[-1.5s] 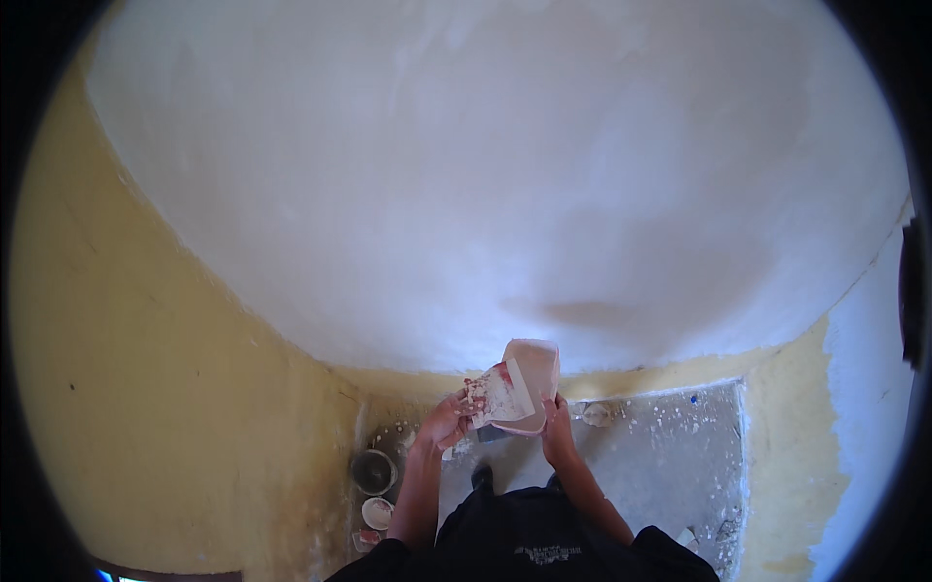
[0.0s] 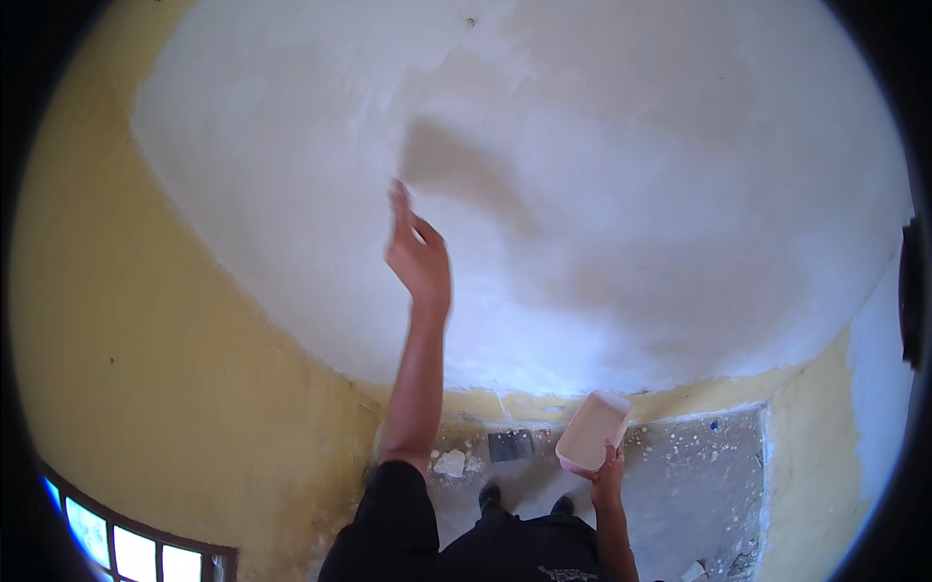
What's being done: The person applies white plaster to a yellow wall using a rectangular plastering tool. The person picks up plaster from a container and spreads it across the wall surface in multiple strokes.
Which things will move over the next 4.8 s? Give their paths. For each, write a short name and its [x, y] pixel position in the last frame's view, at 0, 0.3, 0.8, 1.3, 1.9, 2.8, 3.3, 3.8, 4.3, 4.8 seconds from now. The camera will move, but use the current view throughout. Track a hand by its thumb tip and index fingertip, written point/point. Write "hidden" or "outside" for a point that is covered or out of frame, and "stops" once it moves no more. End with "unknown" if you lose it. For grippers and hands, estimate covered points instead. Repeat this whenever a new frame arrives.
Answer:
plaster-covered red rectangular scraper: [400, 172] [419, 126] [551, 240] [374, 124] [340, 64] [550, 414] [542, 414] [556, 413] [524, 414] [516, 235]
pink rectangular plaster tub: [593, 434] [594, 434] [595, 438] [594, 439] [590, 436] [575, 424] [564, 427] [561, 436] [563, 414] [616, 412]
left hand: [413, 218]/[399, 185] [443, 163]/[433, 121] [542, 281]/[554, 242] [388, 176]/[390, 135] [349, 140]/[356, 80] [531, 420]/[530, 414] [540, 425]/[528, 422] [554, 409]/[547, 413] [501, 410]/[508, 408] [502, 258]/[483, 226]
right hand: [608, 442]/[605, 437] [612, 440]/[606, 435] [614, 444]/[606, 439] [614, 443]/[603, 436] [612, 443]/[605, 438] [594, 441]/[587, 430] [581, 448]/[576, 431] [584, 454]/[579, 434] [583, 435]/[577, 417] [643, 425]/[628, 415]

